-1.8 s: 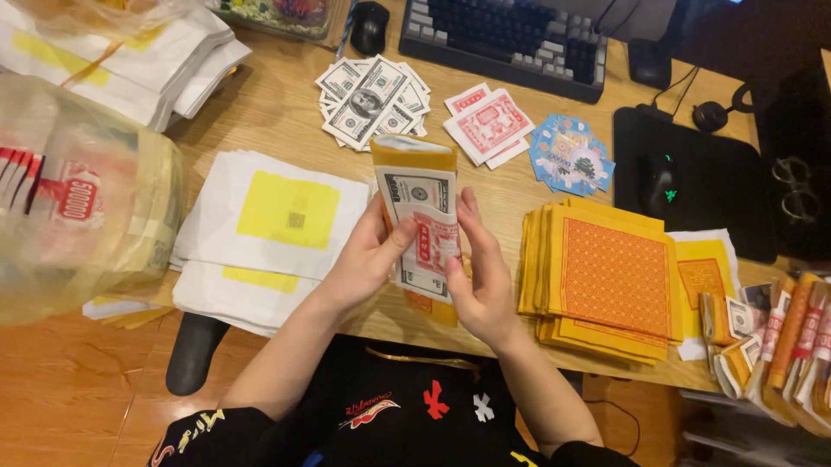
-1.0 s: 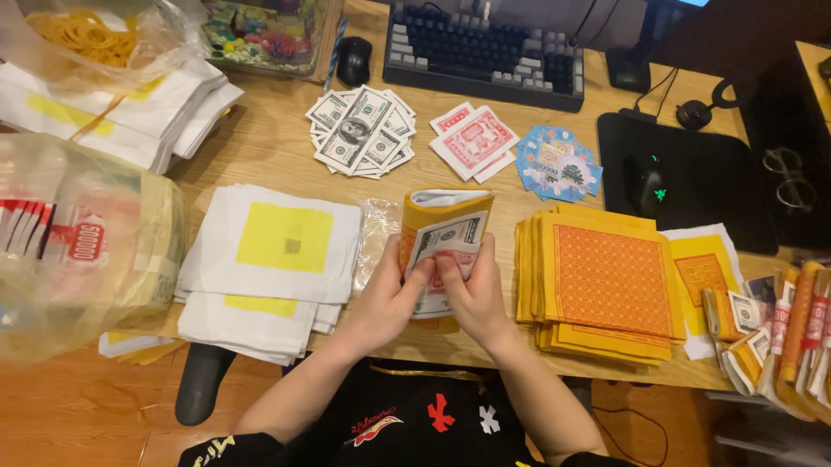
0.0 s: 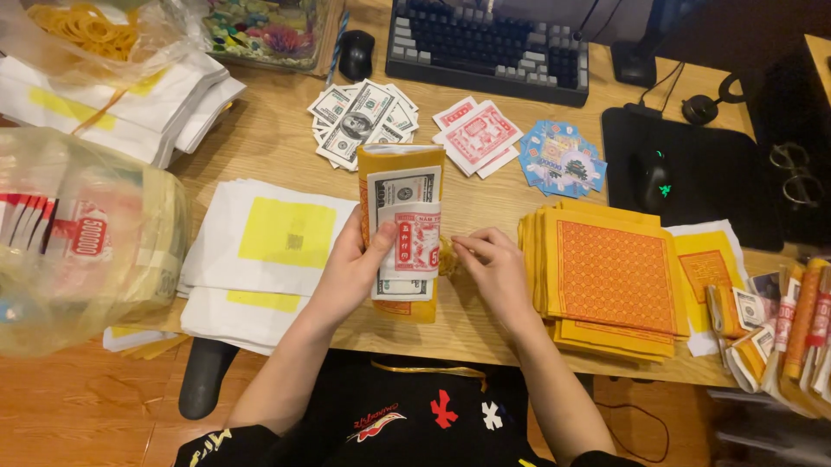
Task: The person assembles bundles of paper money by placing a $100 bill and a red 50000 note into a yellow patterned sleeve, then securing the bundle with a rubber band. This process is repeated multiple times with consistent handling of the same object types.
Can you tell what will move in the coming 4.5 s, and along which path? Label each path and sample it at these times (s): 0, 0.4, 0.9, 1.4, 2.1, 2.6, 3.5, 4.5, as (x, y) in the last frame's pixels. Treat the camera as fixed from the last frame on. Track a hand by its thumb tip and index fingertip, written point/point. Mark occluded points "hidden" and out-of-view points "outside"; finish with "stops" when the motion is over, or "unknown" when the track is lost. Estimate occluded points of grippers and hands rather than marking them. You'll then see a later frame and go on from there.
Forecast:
yellow paper bundle with dollar bill and red note: (403, 233) (404, 235) (412, 246) (431, 264) (436, 276) (449, 237) (471, 188) (539, 205)
yellow rubber band: (451, 246) (451, 246) (451, 243) (466, 254) (481, 243) (492, 236) hidden hidden
left hand: (383, 219)/(390, 198) (386, 222)/(394, 199) (393, 230)/(410, 209) (417, 245)/(435, 226) (420, 251)/(437, 237) (432, 242)/(433, 228) (503, 225)/(497, 226) (494, 230)/(485, 164)
right hand: (455, 249)/(452, 242) (456, 248)/(453, 241) (456, 249)/(452, 239) (456, 261)/(455, 255) (492, 279)/(473, 283) (464, 252)/(478, 215) (502, 213)/(503, 211) (548, 213)/(565, 199)

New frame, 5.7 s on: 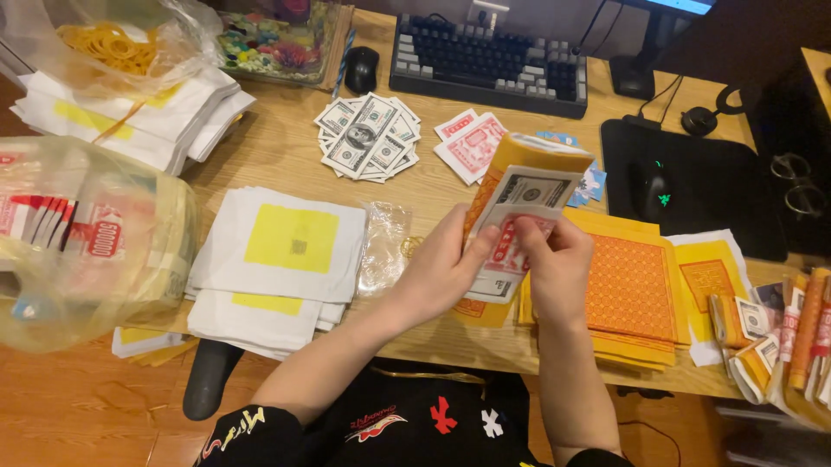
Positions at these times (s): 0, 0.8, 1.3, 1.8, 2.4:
yellow paper bundle with dollar bill and red note: (517, 227) (481, 223) (476, 234) (457, 230) (536, 275)
left hand: (500, 228)/(484, 220) (463, 189)/(475, 189) (460, 191)/(472, 176) (435, 165)/(455, 175) (471, 239)/(474, 216)
right hand: (517, 220)/(522, 231) (493, 228)/(497, 258) (463, 251)/(477, 266) (459, 285)/(464, 280) (560, 336)/(557, 315)

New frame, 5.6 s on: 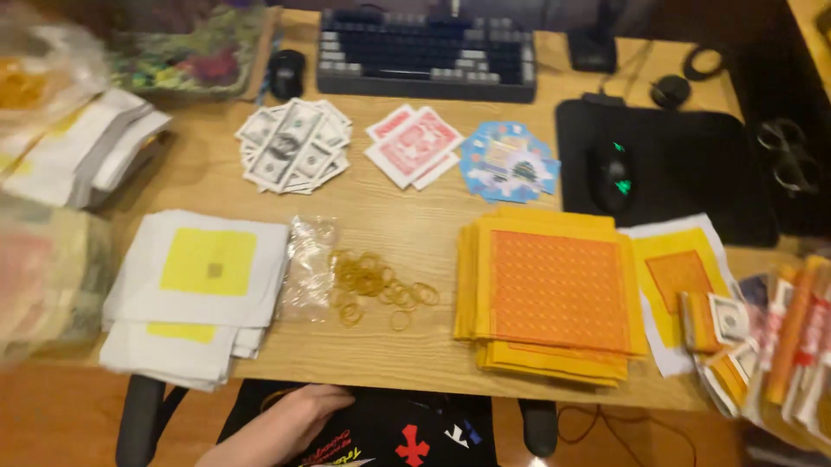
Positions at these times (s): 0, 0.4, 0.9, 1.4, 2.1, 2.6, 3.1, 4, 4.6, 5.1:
white paper sheets with yellow square: (204, 267) (204, 267) (204, 267) (204, 267) (196, 260) (194, 259) (201, 220) (424, 265) (405, 282) (352, 358)
yellow sheet with orange pattern: (556, 288) (556, 288) (556, 288) (556, 288) (564, 283) (550, 285) (547, 263) (452, 162) (344, 189) (382, 271)
left hand: (336, 409)/(360, 405) (308, 418)/(326, 407) (306, 427)/(317, 393) (180, 333)/(196, 304) (185, 292)/(201, 263) (186, 315)/(206, 265) (139, 266)/(178, 231) (386, 236)/(382, 229) (353, 250)/(318, 178) (352, 341)/(365, 322)

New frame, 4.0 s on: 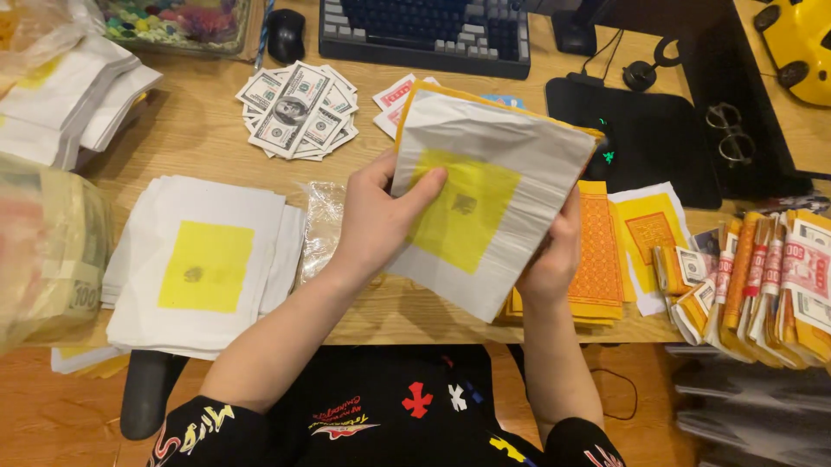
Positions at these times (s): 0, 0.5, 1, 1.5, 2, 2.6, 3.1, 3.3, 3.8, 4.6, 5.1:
white paper sheets with yellow square: (474, 205) (462, 218) (441, 277) (460, 244) (433, 280) (469, 277) (501, 275) hidden hidden hidden hidden
yellow sheet with orange pattern: (500, 110) (400, 137) (470, 197) (466, 198) (443, 248) (460, 271) (462, 262) (427, 250) (217, 165) (200, 171) (273, 188)
$100 bill: (290, 109) (290, 109) (290, 109) (290, 109) (290, 109) (290, 109) (290, 109) (290, 109) (290, 109) (275, 101) (254, 189)
left hand: (444, 178)/(435, 173) (427, 186)/(380, 124) (454, 254)/(457, 241) (369, 252)/(375, 230) (373, 267)/(403, 242) (360, 252)/(386, 257) (461, 241)/(474, 232) (407, 233)/(429, 228) (195, 164)/(231, 154) (172, 165)/(197, 159) (246, 179)/(254, 151)
right hand: (549, 211)/(558, 164) (526, 206)/(557, 163) (564, 305)/(517, 251) (526, 229)/(526, 234) (497, 273)/(487, 255) (542, 257)/(530, 254) (491, 178)/(463, 168) (508, 130)/(489, 121) (390, 132)/(385, 139) (314, 101)/(283, 89) (262, 191)/(230, 182)

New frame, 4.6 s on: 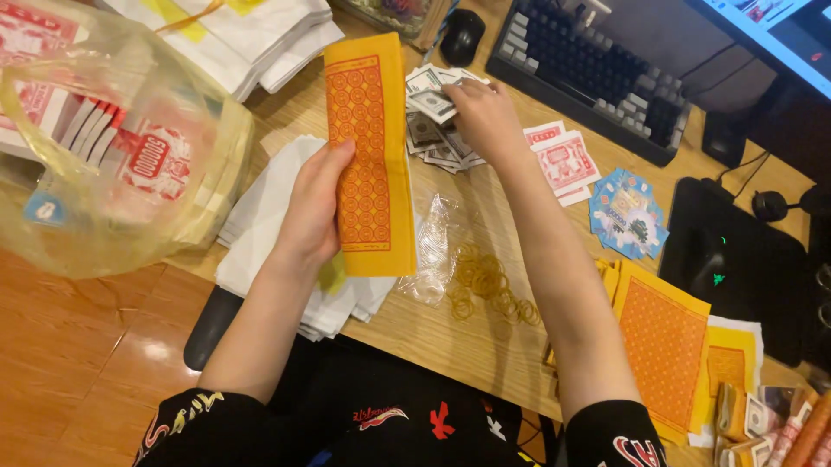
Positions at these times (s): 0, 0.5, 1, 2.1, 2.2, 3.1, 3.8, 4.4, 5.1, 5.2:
yellow sheet with orange pattern: (369, 156) (434, 203) (437, 216) (451, 220) (449, 220) (452, 227) (449, 220) (444, 223) stops
$100 bill: (435, 99) (443, 214) (462, 226) (469, 224) (467, 224) (452, 234) (452, 231) (447, 231) (442, 228) (442, 228)
blue banknote: (628, 215) (628, 215) (628, 215) (625, 210) (624, 204) (492, 228) hidden hidden hidden hidden
red 50000 note: (565, 163) (565, 163) (565, 163) (565, 163) (565, 163) (565, 163) (555, 161) (555, 157) (557, 146) (557, 146)
small stack of red 50000 notes: (562, 169) (562, 169) (562, 169) (562, 169) (562, 169) (562, 169) (562, 169) (551, 161) (552, 147) (552, 147)
left hand: (351, 143)/(370, 143) (419, 187)/(430, 159) (423, 212)/(434, 177) (438, 225)/(454, 195) (437, 226)/(453, 193) (437, 225)/(453, 198) (433, 229)/(450, 194) (429, 228)/(445, 196) stops
right hand: (466, 112)/(443, 89) (447, 216)/(421, 195) (499, 216)/(457, 195) (629, 235)/(634, 194) (634, 220)/(638, 189) (485, 231)/(471, 238) (573, 198)/(556, 156) (573, 195)/(564, 149) (560, 175)/(557, 139) (561, 181)/(560, 142)

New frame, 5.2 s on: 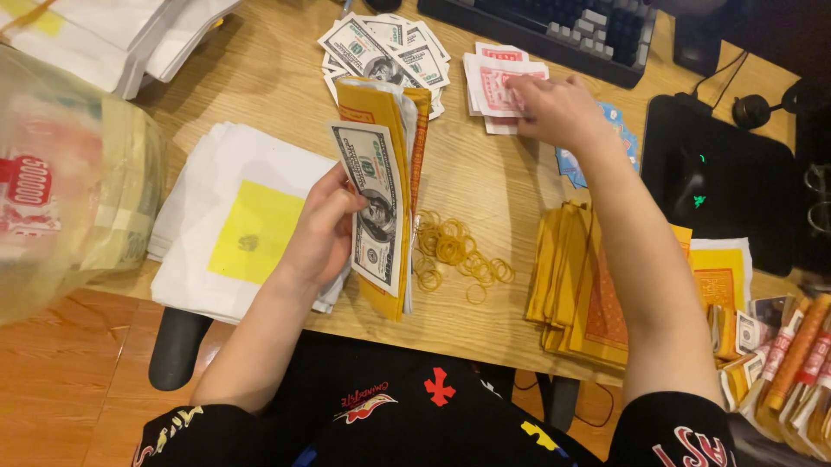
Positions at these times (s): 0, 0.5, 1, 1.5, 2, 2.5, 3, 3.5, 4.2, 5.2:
yellow sheet with orange pattern: (382, 197) (378, 197) (379, 197) (380, 197) (383, 197) (380, 197) (380, 198) (376, 198) (376, 199) (417, 171)
$100 bill: (371, 208) (367, 208) (367, 205) (369, 207) (371, 205) (368, 206) (370, 205) (367, 204) (366, 203) (409, 174)
red 50000 note: (510, 87) (509, 87) (509, 86) (504, 81) (504, 78) (500, 66) (507, 88) (493, 125) (497, 120) (511, 162)
small stack of red 50000 notes: (503, 90) (501, 90) (501, 89) (497, 83) (498, 82) (500, 73) (498, 101) (488, 135) (485, 126) hidden
left hand: (364, 205)/(381, 167) (361, 203)/(380, 171) (360, 203)/(379, 169) (361, 203)/(381, 164) (363, 204)/(384, 166) (361, 201)/(382, 162) (361, 200)/(382, 166) (361, 194)/(377, 164) (362, 195)/(381, 162) (396, 174)/(410, 133)
right hand: (521, 125)/(513, 82) (516, 127)/(522, 87) (532, 114)/(534, 98) (524, 116)/(520, 90) (502, 113)/(519, 91) (539, 89)/(545, 75) (538, 95)/(550, 86) (523, 129)/(512, 111) (506, 142)/(493, 128) (520, 171)/(518, 165)

